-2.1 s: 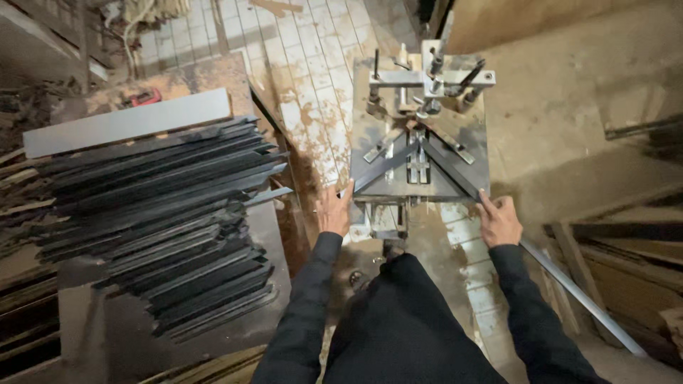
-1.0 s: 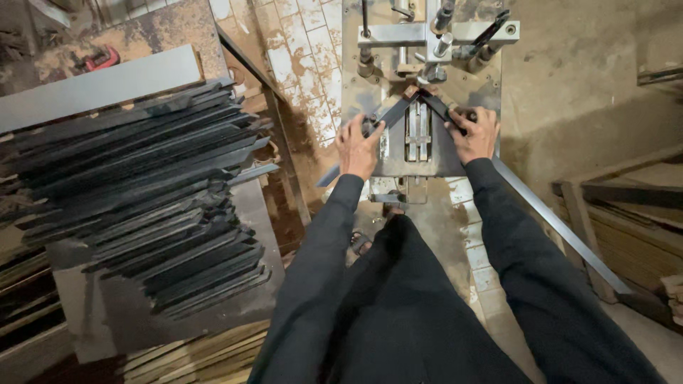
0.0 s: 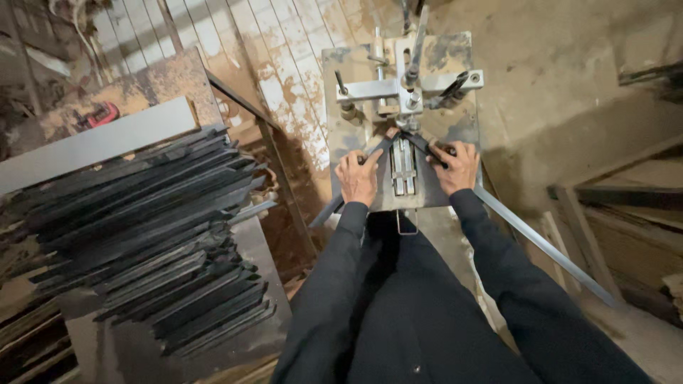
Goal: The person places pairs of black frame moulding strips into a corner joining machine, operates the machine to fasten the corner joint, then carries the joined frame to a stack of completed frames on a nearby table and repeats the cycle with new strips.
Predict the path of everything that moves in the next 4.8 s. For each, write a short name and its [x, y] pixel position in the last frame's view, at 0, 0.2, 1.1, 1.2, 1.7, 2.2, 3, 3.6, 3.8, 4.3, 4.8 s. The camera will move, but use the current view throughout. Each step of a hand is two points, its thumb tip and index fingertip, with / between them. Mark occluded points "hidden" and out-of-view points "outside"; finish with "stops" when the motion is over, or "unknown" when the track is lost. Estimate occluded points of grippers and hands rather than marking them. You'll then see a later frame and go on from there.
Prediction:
short black moulding strip: [354, 179] [355, 185] outside hidden hidden hidden hidden hidden hidden hidden hidden
long black moulding strip: [502, 211] [510, 225] outside outside outside hidden hidden hidden hidden hidden hidden
short black moulding strip: hidden hidden hidden hidden hidden hidden hidden [195, 308] [210, 307] [227, 360] [239, 257]
long black moulding strip: hidden hidden hidden hidden hidden hidden hidden [157, 233] [158, 234] [162, 215] [411, 159]
left hand: [375, 168]/[379, 152] [361, 190]/[370, 168] [388, 255]/[378, 234] [402, 253]/[395, 233] [411, 255]/[404, 240] [370, 279]/[355, 269] [236, 264]/[207, 295] [237, 284]/[211, 308] [247, 293]/[235, 304] [272, 363]/[255, 372] [262, 309]/[244, 296]
right hand: [428, 161]/[430, 146] [451, 187]/[456, 166] outside outside outside unknown

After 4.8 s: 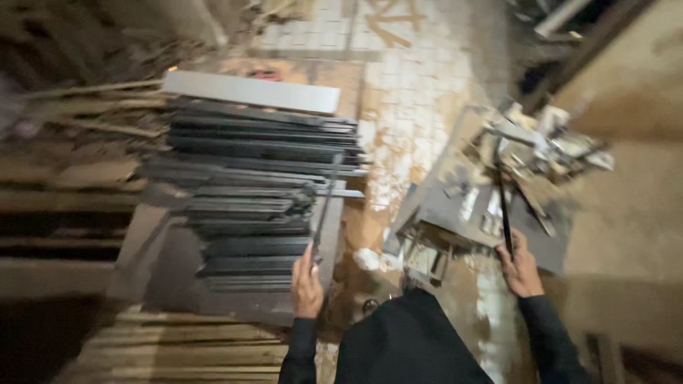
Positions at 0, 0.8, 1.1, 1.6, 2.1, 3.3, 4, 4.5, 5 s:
short black moulding strip: [323, 211] [450, 205] [450, 206] [451, 204] [447, 204] outside hidden hidden hidden
long black moulding strip: [504, 208] [579, 311] [586, 307] [585, 296] [583, 293] outside outside outside hidden
left hand: [315, 267]/[309, 246] [429, 217]/[436, 204] [429, 218]/[441, 204] [470, 201]/[486, 192] [470, 202]/[476, 197] [440, 251]/[431, 230] [480, 263]/[475, 240] [471, 267]/[466, 245] [399, 286]/[387, 271]
right hand: [497, 247]/[505, 231] [553, 278]/[562, 264] [548, 260]/[552, 246] [522, 216]/[528, 205] [522, 221]/[524, 207] outside outside outside [662, 335]/outside

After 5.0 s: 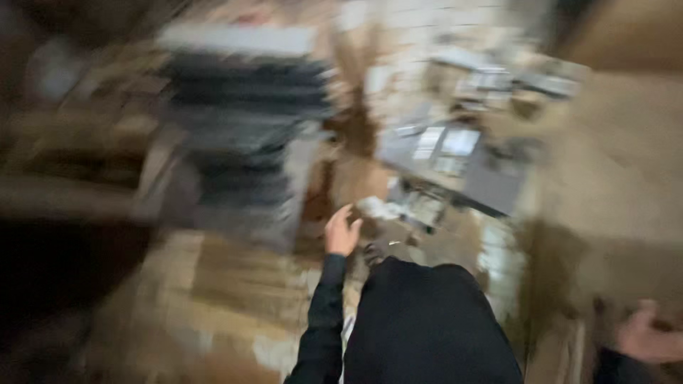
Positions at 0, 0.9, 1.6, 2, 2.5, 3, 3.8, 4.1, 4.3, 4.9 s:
short black moulding strip: hidden [237, 196] [240, 248] [227, 234] [278, 157] [386, 160] [409, 142] stops
long black moulding strip: hidden [232, 125] [245, 111] [271, 88] [436, 151] [512, 283] [518, 239] [515, 232] [515, 230] [512, 224]
left hand: [357, 220]/[348, 206] [272, 187]/[242, 196] [262, 260]/[251, 256] [252, 249]/[241, 245] [280, 204]/[273, 191] [355, 178]/[363, 158] [385, 157]/[391, 139] [401, 148]/[413, 136] [414, 144]/[431, 129] [424, 139]/[435, 130]
right hand: [608, 274]/[634, 274] [304, 145]/[301, 122] [322, 114]/[324, 112] [359, 130]/[369, 127] [427, 160]/[434, 150] [489, 232]/[500, 218] [495, 194]/[505, 183] [483, 174]/[488, 162] [477, 157]/[486, 145] [477, 156]/[483, 146]

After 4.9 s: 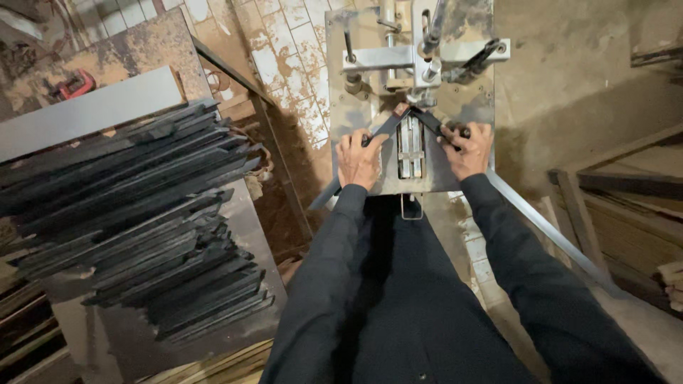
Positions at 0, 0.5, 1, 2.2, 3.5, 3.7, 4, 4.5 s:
short black moulding strip: [359, 159] [360, 169] [387, 192] hidden hidden hidden hidden hidden
long black moulding strip: [510, 197] [524, 219] [540, 215] outside hidden hidden hidden hidden
short black moulding strip: hidden hidden hidden hidden [205, 290] [202, 287] [197, 324] [247, 305]
left hand: [378, 149]/[386, 136] [359, 177]/[364, 161] [336, 250]/[332, 234] [408, 273]/[395, 256] [264, 260]/[244, 256] [254, 256]/[246, 249] [244, 297]/[237, 295] [287, 325]/[278, 325]
right hand: [439, 140]/[441, 127] [476, 183]/[486, 165] [610, 302]/[625, 295] outside [336, 228]/[326, 210] [291, 216]/[275, 197] [239, 181]/[219, 156] [228, 152]/[225, 149]

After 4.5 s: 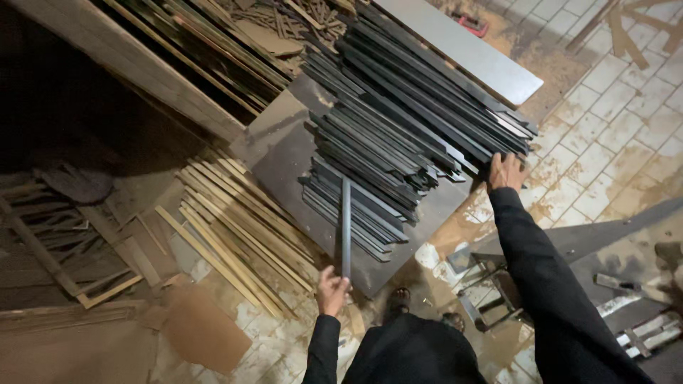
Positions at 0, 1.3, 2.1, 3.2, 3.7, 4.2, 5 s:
short black moulding strip: [346, 233] [509, 259] [583, 292] [585, 291] [580, 292] [579, 305] hidden
long black moulding strip: [416, 107] outside outside outside outside outside outside
left hand: [347, 278]/[339, 269] [447, 270]/[452, 256] [534, 282]/[551, 262] [614, 308]/[638, 310] [609, 310]/[633, 307] [506, 287]/[534, 281] [563, 356]/[581, 339]
right hand: [493, 157]/[496, 154] outside outside [662, 370]/[682, 365] [665, 379]/outside outside outside

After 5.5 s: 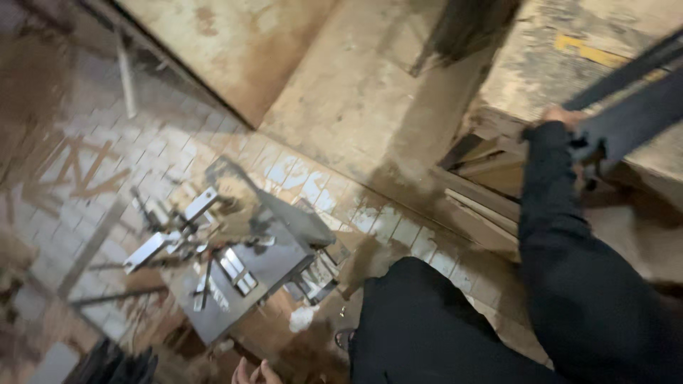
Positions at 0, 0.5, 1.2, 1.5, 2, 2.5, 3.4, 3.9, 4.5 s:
short black moulding strip: hidden hidden outside outside outside outside [191, 328] [210, 302] [209, 302]
long black moulding strip: hidden hidden hidden hidden outside outside [337, 258] [341, 253] [316, 255]
left hand: [260, 349]/[239, 347] outside outside outside outside outside outside/[183, 373] [211, 336]/[199, 323] [215, 318]/[205, 305]

